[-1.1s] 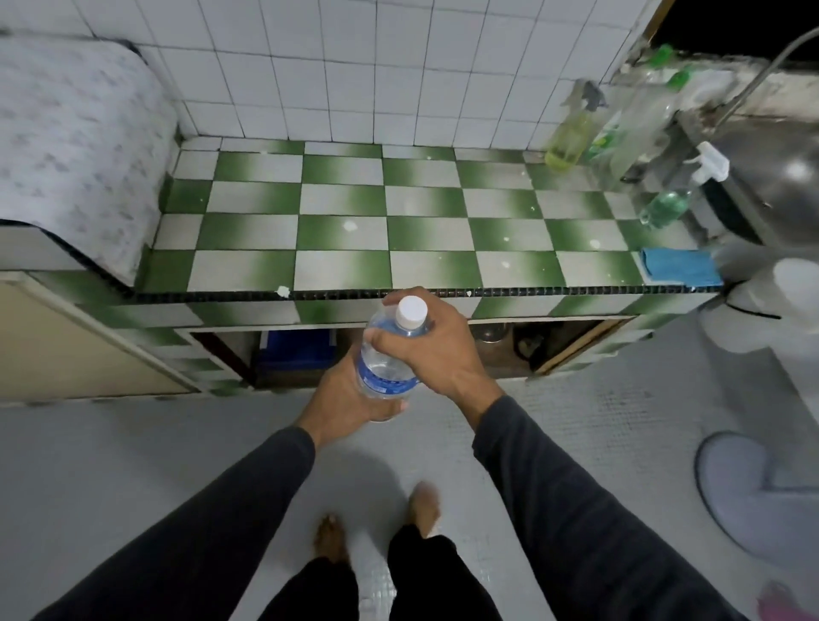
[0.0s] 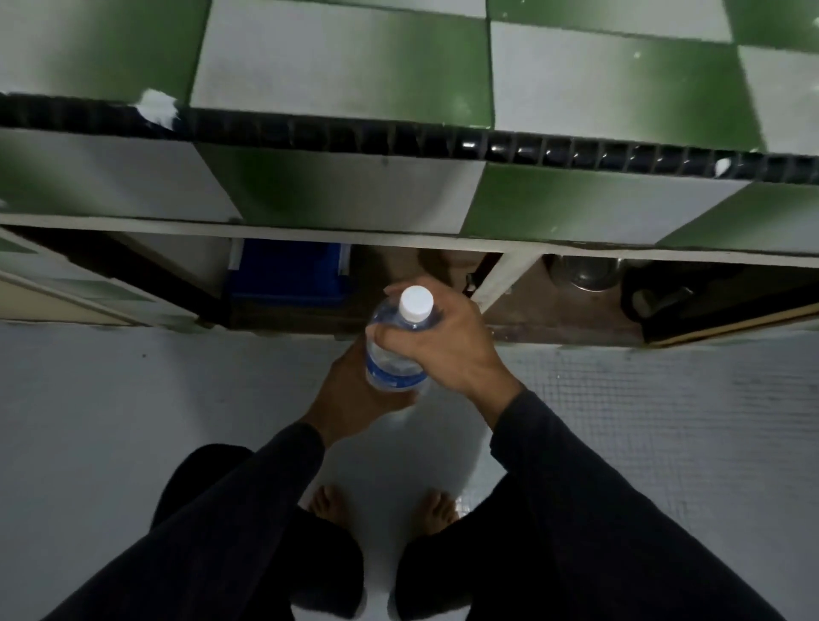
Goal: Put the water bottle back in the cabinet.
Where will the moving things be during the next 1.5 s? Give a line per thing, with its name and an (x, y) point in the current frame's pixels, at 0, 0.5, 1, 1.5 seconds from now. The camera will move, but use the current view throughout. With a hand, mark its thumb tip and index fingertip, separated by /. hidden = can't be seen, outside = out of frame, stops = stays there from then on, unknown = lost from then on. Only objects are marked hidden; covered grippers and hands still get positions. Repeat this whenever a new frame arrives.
clear water bottle with blue label and white cap: (401, 343) (395, 312) (392, 275) (391, 253)
left hand: (425, 393)/(403, 335) (405, 353)/(396, 306) (401, 310)/(394, 270) (404, 284)/(395, 246)
right hand: (370, 330)/(390, 297) (373, 307)/(387, 290) (372, 264)/(384, 252) (369, 233)/(385, 224)

